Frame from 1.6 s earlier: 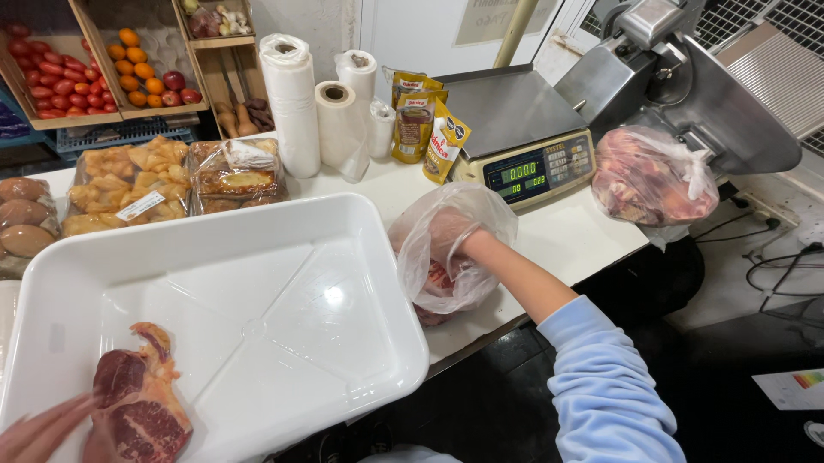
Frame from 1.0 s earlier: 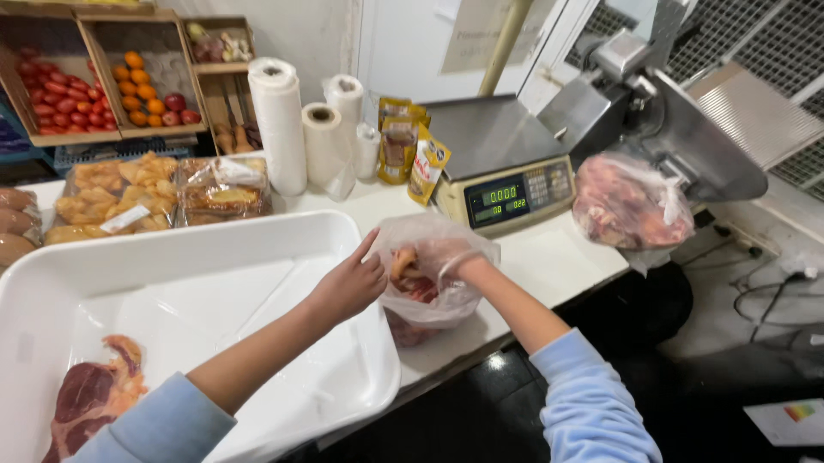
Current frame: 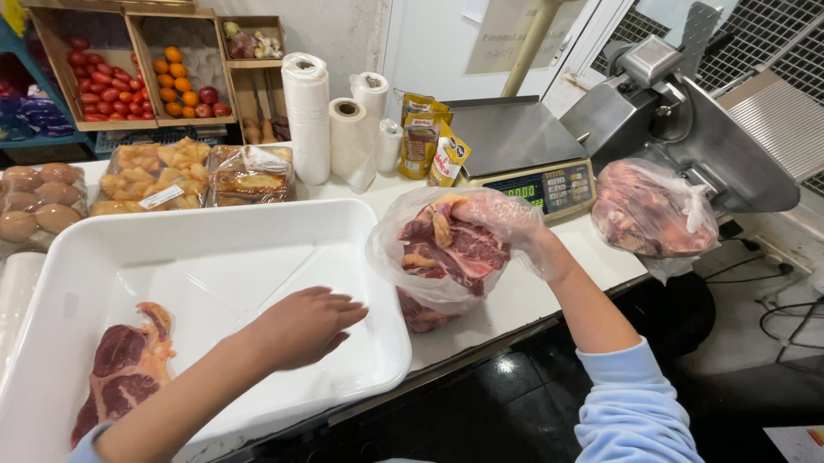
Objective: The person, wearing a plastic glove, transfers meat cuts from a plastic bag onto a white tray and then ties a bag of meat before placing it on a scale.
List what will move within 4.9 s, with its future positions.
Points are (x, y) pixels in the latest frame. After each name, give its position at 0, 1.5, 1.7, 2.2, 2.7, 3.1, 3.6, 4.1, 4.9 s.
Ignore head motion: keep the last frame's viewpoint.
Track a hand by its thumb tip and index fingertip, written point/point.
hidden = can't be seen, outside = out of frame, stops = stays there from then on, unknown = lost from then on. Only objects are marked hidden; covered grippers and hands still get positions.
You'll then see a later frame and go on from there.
raw T-bone steak: (456, 242) (178, 286) (160, 289) (188, 275) (179, 278) (184, 277) (168, 281) (160, 282) (144, 286)
white plastic tray: (212, 328) (253, 321) (250, 320) (250, 322) (247, 320) stops
left hand: (346, 342)/(365, 320) (21, 447)/(10, 398) (19, 449)/(7, 401) (17, 451)/(6, 402) (13, 452)/(3, 403) (17, 448)/(5, 400) (19, 446)/(6, 399) (20, 447)/(6, 401) outside/(17, 438)
right hand: (451, 218)/(436, 217) (156, 286)/(168, 272) (152, 297)/(148, 269) (126, 315)/(121, 298) (113, 314)/(113, 307) (121, 305)/(124, 299) (87, 344)/(104, 311) (97, 316)/(100, 288) (110, 337)/(97, 290)

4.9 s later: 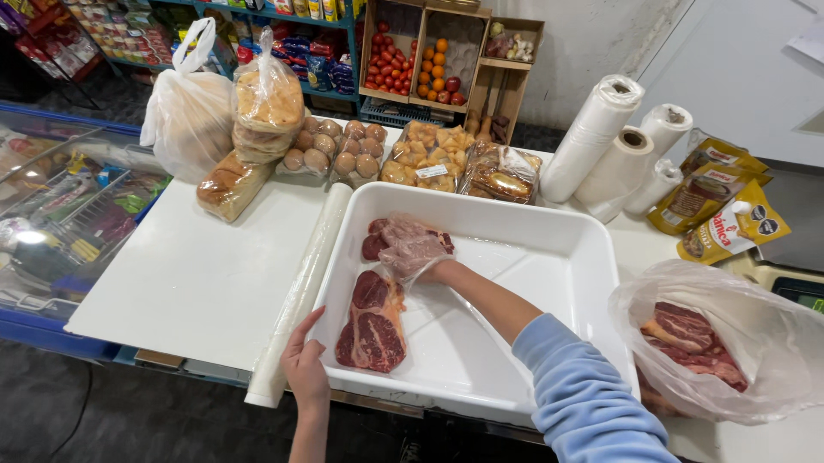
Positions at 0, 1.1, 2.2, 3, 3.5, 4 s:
raw T-bone steak: (688, 337) (688, 337) (688, 337) (680, 342) (682, 341) (707, 352)
left hand: (317, 353)/(320, 318) (570, 416)/(553, 418) (527, 420)/(538, 395) (526, 409)/(540, 391) (521, 406)/(537, 393) (518, 407)/(535, 395)
right hand: (379, 271)/(379, 232) (677, 365)/(612, 284) (721, 383)/(707, 373) (684, 340)/(660, 324) (660, 327)/(666, 331) (692, 319)/(700, 328)

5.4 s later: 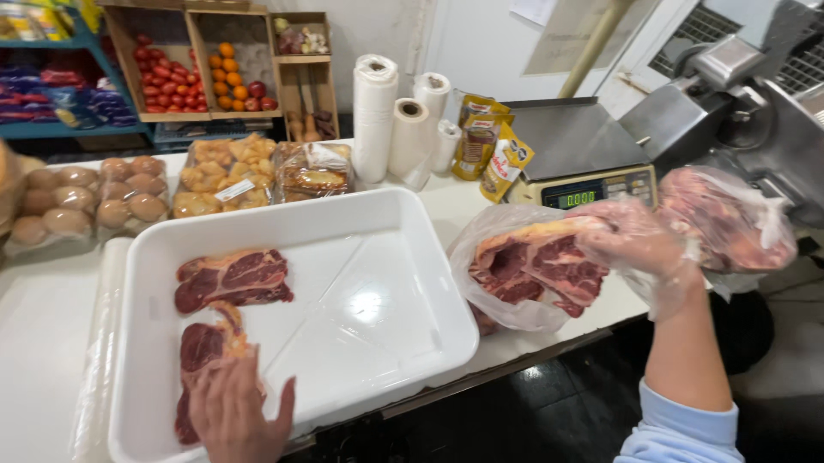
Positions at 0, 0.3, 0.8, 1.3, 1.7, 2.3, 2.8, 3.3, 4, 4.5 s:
raw T-bone steak: (541, 264) (514, 264) (304, 327) (297, 339) (292, 347) (272, 346) (283, 355) (277, 350) (285, 352) (288, 352)
left hand: (294, 382)/(252, 361) (127, 408)/(84, 393) (153, 401)/(121, 380) (163, 396)/(127, 377) (163, 400)/(125, 383) (171, 401)/(134, 383) stops
right hand: (585, 245)/(568, 230) (548, 229)/(522, 220) (314, 303)/(307, 292) (330, 350)/(325, 341) (322, 343)/(317, 328) (287, 409)/(254, 386) (259, 385)/(234, 341) (278, 406)/(238, 364) (261, 381)/(226, 330) (268, 321)/(247, 275)

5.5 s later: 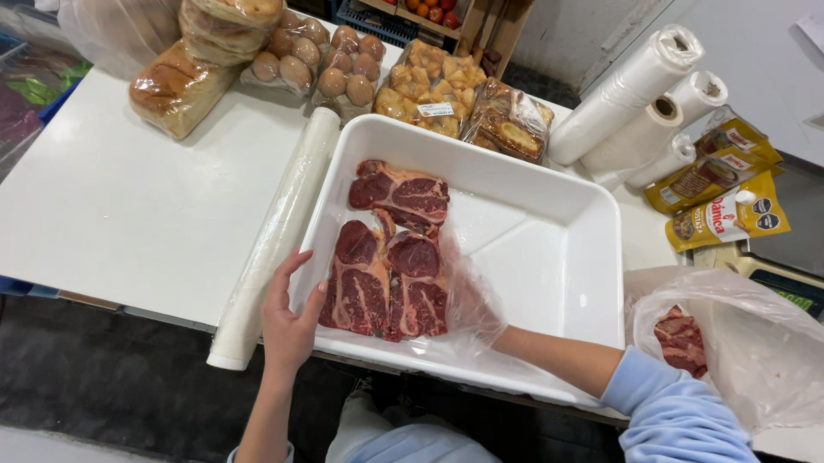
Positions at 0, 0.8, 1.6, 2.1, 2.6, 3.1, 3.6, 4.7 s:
clear plastic bag of steaks: (721, 347) (721, 347) (721, 347) (721, 347) (721, 347) (621, 320) (669, 328) (644, 344)
clear plastic glove: hidden hidden outside outside (814, 403) (785, 393) stops
left hand: (327, 289)/(311, 261) (551, 420)/(562, 403) outside outside outside (626, 408)/(578, 350) (668, 361)/(629, 308) (674, 374)/(674, 364)
right hand: (438, 282)/(432, 245) (658, 359)/(616, 285) outside/(736, 443) outside outside (814, 433)/outside outside/(802, 316) (716, 350)/(702, 354)

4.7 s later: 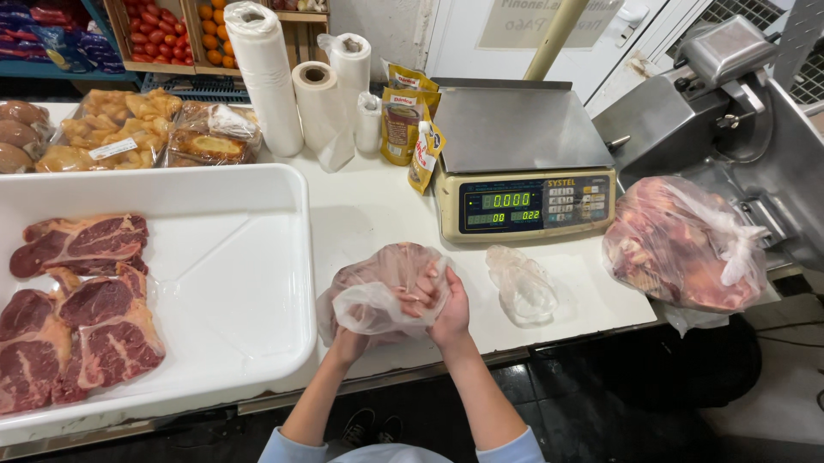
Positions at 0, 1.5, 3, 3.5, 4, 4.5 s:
left hand: (384, 312)/(400, 302) (372, 267)/(390, 281) (394, 320)/(399, 319) (393, 321)/(395, 319) (387, 347)/(395, 334) (410, 303)/(385, 271)
right hand: (447, 273)/(433, 281) (410, 277)/(431, 269) (378, 313)/(376, 282) (399, 238)/(398, 245) (397, 227)/(399, 228) (391, 303)/(407, 290)

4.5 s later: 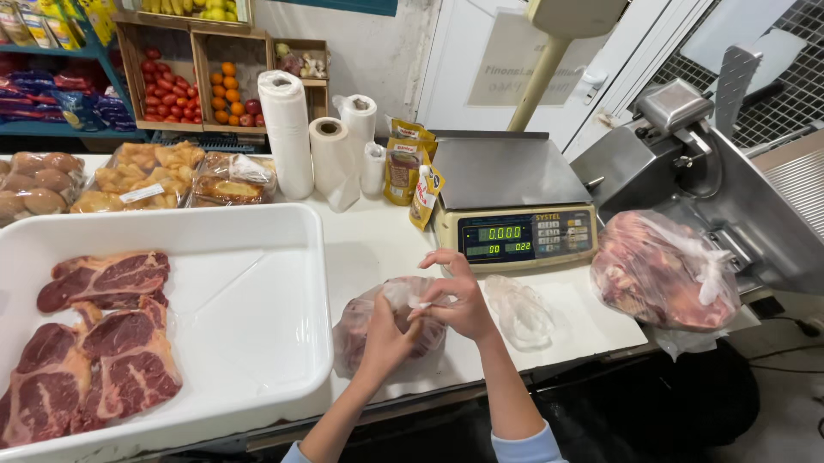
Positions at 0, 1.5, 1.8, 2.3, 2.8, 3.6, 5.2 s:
clear plastic bag of steaks: (390, 327) (390, 323) (392, 325) (391, 323) (386, 325) (386, 324) (509, 156)
left hand: (423, 327)/(398, 299) (396, 335)/(406, 313) (394, 334)/(405, 321) (395, 329)/(387, 335) (406, 351)/(394, 370) (376, 392)/(363, 408) unknown
right hand: (410, 321)/(423, 310) (397, 319)/(403, 297) (396, 312)/(391, 321) (394, 308)/(393, 308) (396, 290)/(403, 298) (392, 341)/(388, 306) (509, 134)/(516, 117)

